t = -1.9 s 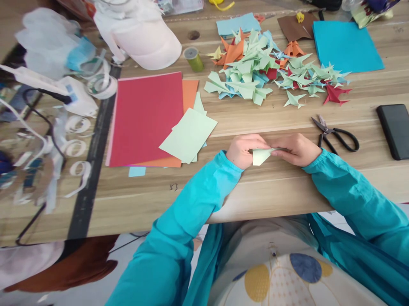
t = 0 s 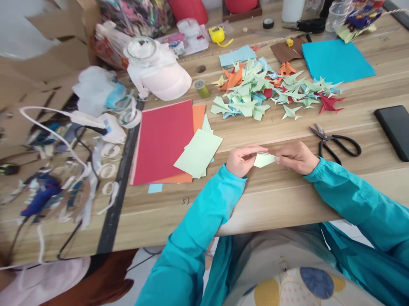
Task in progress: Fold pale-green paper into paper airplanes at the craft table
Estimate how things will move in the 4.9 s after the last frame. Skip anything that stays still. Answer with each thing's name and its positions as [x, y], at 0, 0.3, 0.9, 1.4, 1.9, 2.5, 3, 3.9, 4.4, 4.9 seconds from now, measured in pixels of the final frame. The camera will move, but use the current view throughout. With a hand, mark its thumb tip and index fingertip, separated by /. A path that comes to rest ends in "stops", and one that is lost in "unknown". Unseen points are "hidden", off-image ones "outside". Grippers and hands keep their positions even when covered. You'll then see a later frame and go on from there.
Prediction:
left hand: [264, 156]/[268, 151] [262, 159]/[267, 156] [263, 160]/[265, 157] [265, 159]/[264, 157] [261, 156]/[264, 154] [272, 163]/[267, 159] [271, 161]/[267, 162] [267, 157]/[267, 160] [264, 155]/[268, 160] [266, 159]/[272, 157]
right hand: [276, 158]/[282, 167] [273, 162]/[272, 165] [271, 164]/[268, 166] [273, 162]/[270, 167] [273, 161]/[266, 164] [272, 162]/[271, 169] [273, 163]/[270, 168] [273, 162]/[269, 166] [274, 162]/[269, 165] [267, 160]/[267, 162]

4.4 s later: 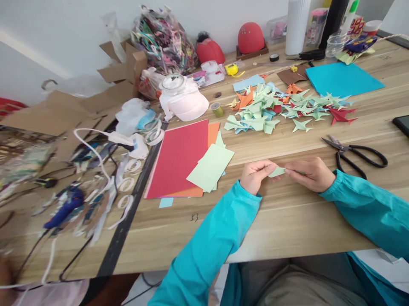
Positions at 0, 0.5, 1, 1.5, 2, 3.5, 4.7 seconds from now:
left hand: [278, 165]/[282, 171] [280, 171]/[286, 169] [279, 172]/[278, 175] [281, 174]/[280, 177] [281, 173]/[279, 180] [277, 167]/[278, 177] [279, 168]/[278, 169]

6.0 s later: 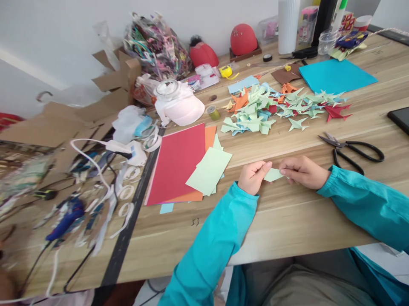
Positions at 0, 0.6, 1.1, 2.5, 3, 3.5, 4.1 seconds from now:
folded pale-green paper airplane: [273, 174] [275, 176] [274, 177] [272, 169] [276, 172] [268, 163] [266, 169]
left hand: [273, 163]/[273, 175] [284, 175]/[278, 176] [277, 167]/[278, 178] [282, 172]/[275, 160] [281, 171]/[278, 162] [272, 162]/[267, 158] [279, 171]/[272, 161]
right hand: [281, 172]/[282, 177] [280, 174]/[282, 180] [281, 174]/[282, 179] [280, 174]/[277, 172] [279, 181]/[276, 171] [281, 163]/[282, 168] [280, 172]/[283, 179]

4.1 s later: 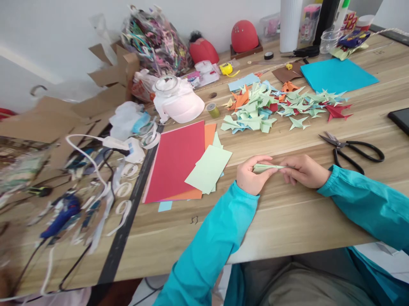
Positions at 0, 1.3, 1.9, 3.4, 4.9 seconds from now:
folded pale-green paper airplane: [267, 167] [265, 165] [270, 167] [279, 157] [280, 160]
left hand: [279, 170]/[272, 160] [275, 166]/[269, 157] [270, 158]/[272, 155] [280, 167]/[279, 164] [283, 167]/[280, 168]
right hand: [280, 171]/[283, 178] [281, 170]/[292, 180] [281, 167]/[278, 170] [283, 164]/[283, 159] [281, 166]/[279, 157]

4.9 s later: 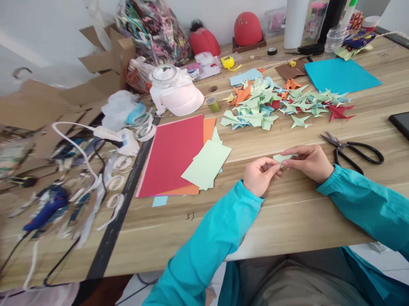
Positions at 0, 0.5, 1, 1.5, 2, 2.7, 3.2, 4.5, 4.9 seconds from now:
folded pale-green paper airplane: [281, 158] [280, 160] [279, 159] [279, 160] [281, 159] [278, 162] [279, 163] [283, 155] [270, 146]
left hand: [284, 165]/[280, 167] [283, 163]/[278, 165] [283, 163]/[277, 165] [283, 164]/[272, 164] [282, 163]/[273, 161] [286, 167]/[270, 163] [285, 169]/[270, 163] [273, 163]/[273, 167] [272, 156]/[265, 160]
right hand: [282, 165]/[280, 156] [282, 165]/[280, 157] [282, 166]/[281, 157] [282, 167]/[281, 158] [283, 166]/[282, 156] [283, 166]/[280, 160] [282, 171]/[278, 161] [284, 168]/[276, 143] [282, 172]/[271, 155]

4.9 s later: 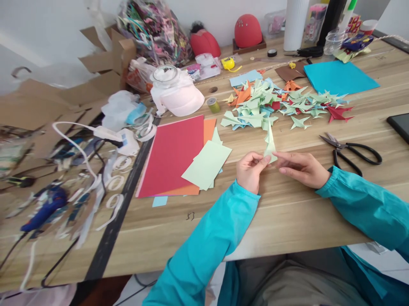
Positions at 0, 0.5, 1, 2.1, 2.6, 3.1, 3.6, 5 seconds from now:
folded pale-green paper airplane: [270, 146] [282, 158] [278, 159] [271, 156] stops
left hand: [272, 157]/[265, 161] [281, 165]/[279, 153] [284, 170]/[287, 166] [280, 164]/[280, 162] [280, 162]/[279, 161] [277, 159]/[277, 154] [282, 164]/[277, 156] [280, 163]/[276, 157]
right hand: [282, 172]/[271, 155] [286, 159]/[289, 156] [284, 162]/[285, 160] [282, 166]/[283, 165] [281, 166]/[283, 166] [281, 165]/[285, 165] [281, 163]/[286, 164] [281, 163]/[280, 161]

